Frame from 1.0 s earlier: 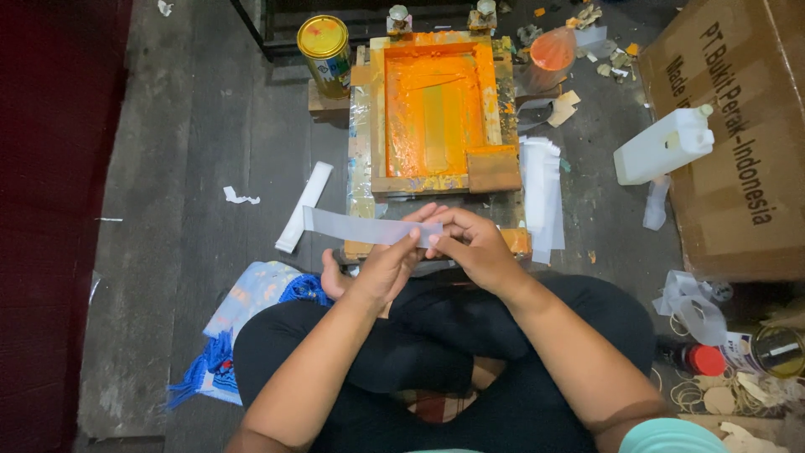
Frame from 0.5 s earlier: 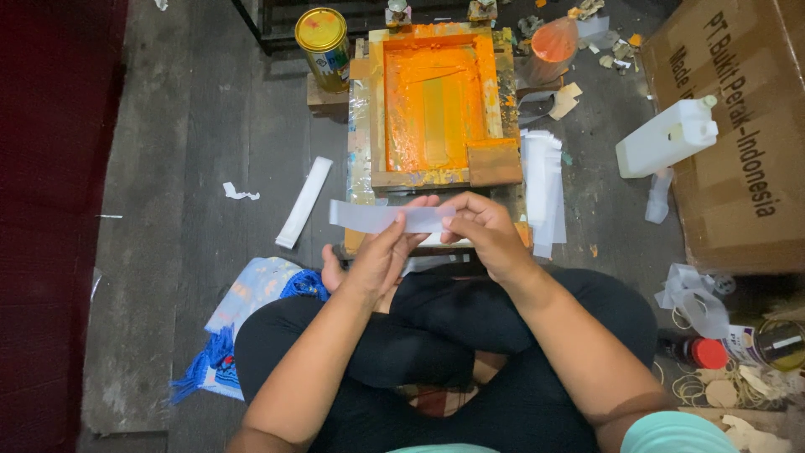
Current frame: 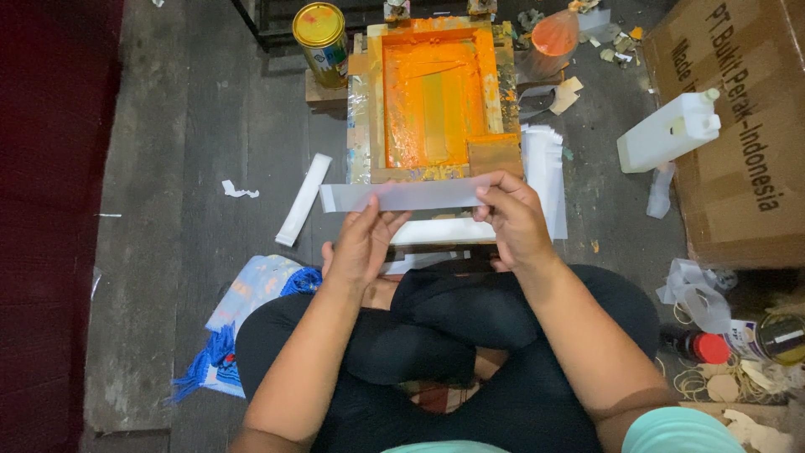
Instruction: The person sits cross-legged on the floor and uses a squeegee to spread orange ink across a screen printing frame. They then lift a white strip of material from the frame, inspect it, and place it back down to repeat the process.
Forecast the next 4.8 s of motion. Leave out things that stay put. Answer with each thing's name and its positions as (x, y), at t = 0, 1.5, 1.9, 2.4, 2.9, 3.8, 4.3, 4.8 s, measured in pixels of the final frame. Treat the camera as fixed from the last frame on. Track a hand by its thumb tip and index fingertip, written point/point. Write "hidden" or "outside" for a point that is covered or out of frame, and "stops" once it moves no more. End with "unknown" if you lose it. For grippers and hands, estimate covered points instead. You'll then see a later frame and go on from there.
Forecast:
translucent white strip: (405, 196) (420, 182) (429, 181) (437, 183) (449, 186) (489, 214) (457, 204) (427, 200)
left hand: (376, 193)/(393, 189) (352, 194)/(345, 184) (358, 203)/(357, 172) (366, 193)/(358, 175) (370, 197)/(364, 178) (410, 217)/(407, 194) (385, 201)/(376, 185) (356, 191)/(349, 180)
right hand: (479, 189)/(474, 183) (496, 183)/(496, 177) (501, 179)/(502, 170) (487, 182)/(491, 161) (486, 193)/(472, 164) (444, 212)/(436, 193) (456, 203)/(449, 186) (459, 201)/(455, 182)

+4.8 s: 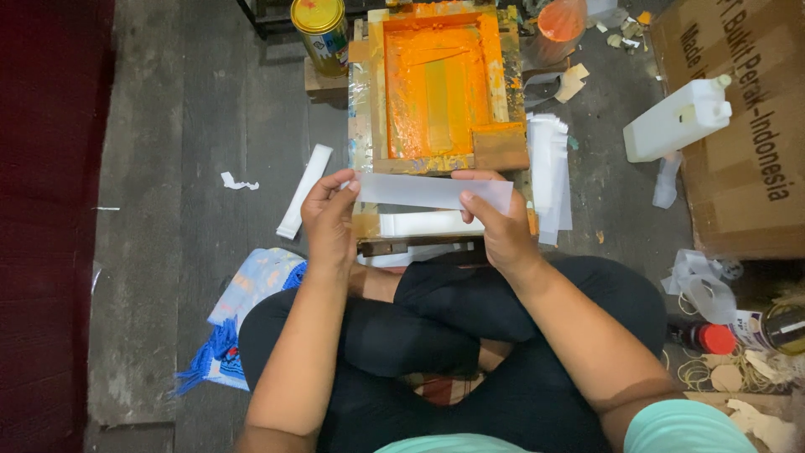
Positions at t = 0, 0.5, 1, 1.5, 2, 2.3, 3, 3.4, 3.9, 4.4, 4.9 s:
translucent white strip: (431, 193) (407, 187) (390, 199) (383, 210) (391, 205) (395, 202) (410, 188) (408, 186) (426, 196) (444, 209) (457, 185)
left hand: (359, 184)/(351, 171) (332, 179)/(316, 160) (396, 203)/(395, 172) (413, 210)/(415, 187) (403, 203)/(405, 184) (397, 200)/(398, 181) (362, 184)/(361, 166) (347, 176)/(346, 162) (374, 184)/(367, 171) (394, 193)/(385, 183) (396, 198)/(389, 192)
right hand: (464, 193)/(460, 174) (466, 188)/(458, 170) (457, 197)/(448, 181) (446, 206)/(438, 196) (458, 201)/(450, 189) (461, 197)/(455, 185) (475, 185)/(470, 173) (470, 187)/(465, 174) (444, 212)/(447, 219) (423, 216)/(432, 233) (441, 203)/(443, 209)

